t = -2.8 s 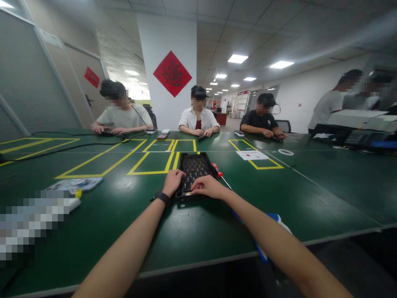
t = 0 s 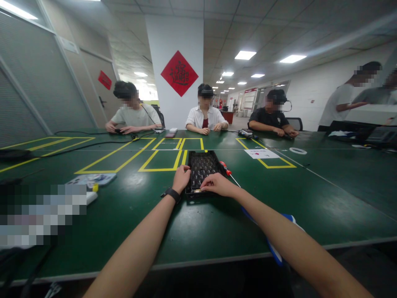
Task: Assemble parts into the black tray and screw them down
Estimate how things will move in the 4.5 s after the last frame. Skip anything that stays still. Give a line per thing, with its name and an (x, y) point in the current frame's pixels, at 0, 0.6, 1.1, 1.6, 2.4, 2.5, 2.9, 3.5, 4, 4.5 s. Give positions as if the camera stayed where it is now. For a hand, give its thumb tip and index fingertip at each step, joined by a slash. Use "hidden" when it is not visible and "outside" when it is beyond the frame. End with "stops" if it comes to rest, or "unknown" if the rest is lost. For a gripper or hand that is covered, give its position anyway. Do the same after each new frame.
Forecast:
small shiny metal rod: (198, 191) (198, 190) (199, 191) (206, 188) stops
right hand: (203, 190)/(201, 189) (202, 191)/(202, 190) (202, 191)/(202, 189) (209, 169)/(209, 175) (202, 173)/(201, 173) (199, 173)/(199, 173) (199, 183)/(198, 184) (200, 187)/(199, 189) stops

